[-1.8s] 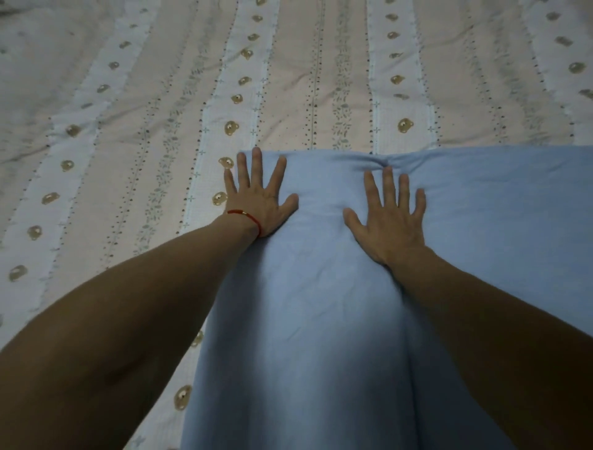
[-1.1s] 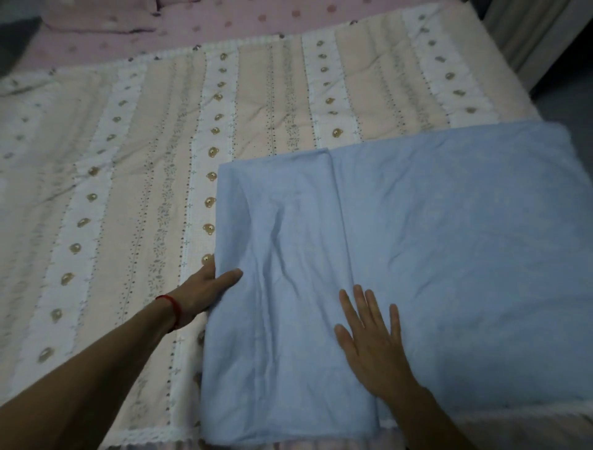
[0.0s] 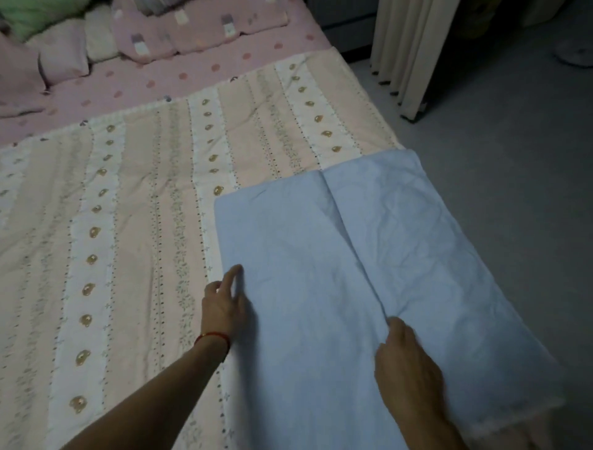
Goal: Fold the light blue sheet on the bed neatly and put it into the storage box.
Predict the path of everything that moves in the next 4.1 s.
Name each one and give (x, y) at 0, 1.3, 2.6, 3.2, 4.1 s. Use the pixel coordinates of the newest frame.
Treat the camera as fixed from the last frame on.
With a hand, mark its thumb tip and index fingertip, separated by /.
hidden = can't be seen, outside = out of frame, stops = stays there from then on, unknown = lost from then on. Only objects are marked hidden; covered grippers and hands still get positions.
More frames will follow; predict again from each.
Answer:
light blue sheet: (371, 297) (375, 281) (40, 117) (185, 296) (163, 367)
left hand: (238, 297)/(239, 269) (138, 197)/(137, 193) outside outside outside
right hand: (390, 345)/(391, 332) outside outside (306, 313)/(289, 305) (298, 405)/(284, 420)

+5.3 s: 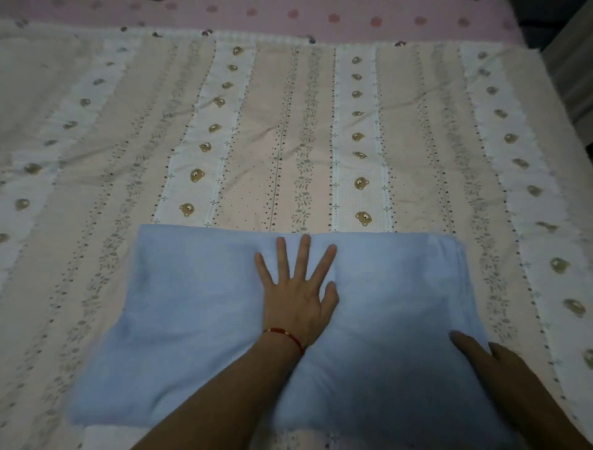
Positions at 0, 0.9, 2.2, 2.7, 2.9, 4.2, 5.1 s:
light blue sheet: (296, 325) (249, 301) (230, 312) (382, 429) outside outside outside
left hand: (333, 283)/(330, 246) outside/(271, 403) (165, 319)/(147, 296) unknown
right hand: (437, 326)/(462, 351) (170, 263)/(164, 262) (254, 295)/(285, 297) unknown

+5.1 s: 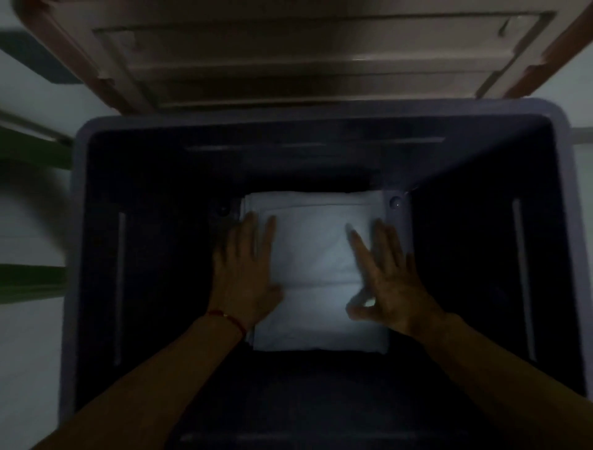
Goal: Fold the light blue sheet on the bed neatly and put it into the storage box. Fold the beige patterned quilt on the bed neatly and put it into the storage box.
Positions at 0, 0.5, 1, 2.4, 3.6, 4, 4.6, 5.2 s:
light blue sheet: (317, 271) (333, 286) stops
left hand: (288, 288)/(267, 218) (304, 299)/(303, 228) unknown
right hand: (346, 314)/(355, 230) (323, 311)/(354, 227) unknown

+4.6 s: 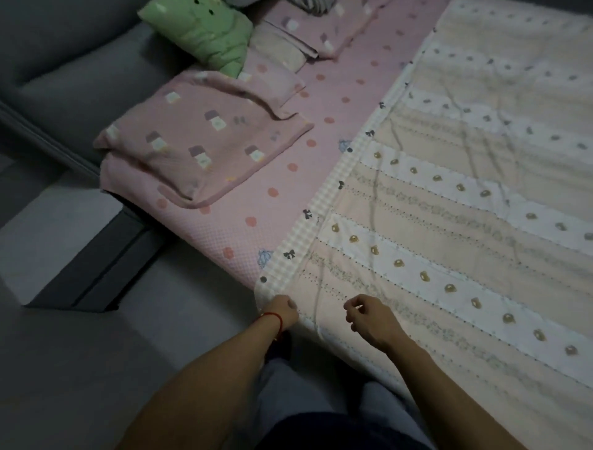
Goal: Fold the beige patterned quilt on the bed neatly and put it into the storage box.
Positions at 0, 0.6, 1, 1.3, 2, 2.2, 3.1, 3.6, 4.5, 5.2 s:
beige patterned quilt: (482, 204) (482, 204) (485, 224) (541, 224) outside outside (424, 160) stops
left hand: (292, 313)/(297, 314) (289, 282)/(287, 281) (287, 295)/(292, 280) (340, 320)/(352, 298) outside/(553, 416) outside outside outside outside outside
right hand: (348, 304)/(345, 309) (322, 320)/(316, 320) (317, 338)/(310, 339) (377, 385)/(369, 380) outside outside outside outside outside outside

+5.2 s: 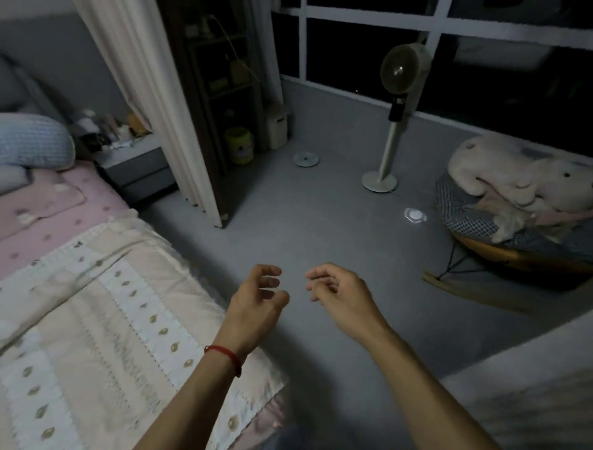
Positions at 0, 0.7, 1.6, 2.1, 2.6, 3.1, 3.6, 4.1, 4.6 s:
beige patterned quilt: (102, 353) (102, 353) (102, 353) (34, 333) (8, 311) (7, 327) (40, 312) (52, 381) (69, 412)
left hand: (283, 291)/(280, 272) (226, 175)/(217, 176) (96, 200)/(90, 203) (93, 220)/(89, 226) (113, 229)/(115, 234) (123, 258)/(132, 259) (148, 279)/(162, 284) (188, 314)/(197, 319) (176, 375)/(148, 365)
right hand: (314, 284)/(306, 280) (234, 178)/(229, 178) (123, 202)/(123, 206) (112, 230)/(107, 233) (127, 223)/(127, 221) (164, 220)/(162, 224) (204, 235)/(201, 240) (237, 263)/(233, 263) (207, 334)/(215, 339)

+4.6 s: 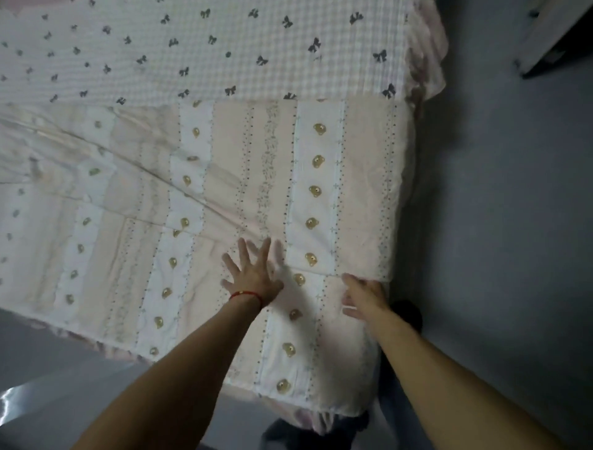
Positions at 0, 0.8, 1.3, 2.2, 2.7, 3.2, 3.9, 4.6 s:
beige patterned quilt: (176, 232) (215, 227) (220, 227) (224, 230) (231, 232) (235, 231) (243, 227) (201, 220)
left hand: (280, 281)/(267, 239) (268, 266)/(251, 251) (265, 254)/(263, 255) (232, 351)/(241, 346) (228, 361)/(236, 358) (230, 362)/(235, 359) (273, 381)/(280, 379) (198, 336)/(205, 337)
right hand: (341, 277)/(346, 285) (337, 246)/(373, 275) (365, 268)/(362, 270) (357, 392)/(355, 381) (363, 400)/(365, 378) (381, 403)/(378, 404) (389, 396)/(385, 397) (282, 382)/(284, 353)

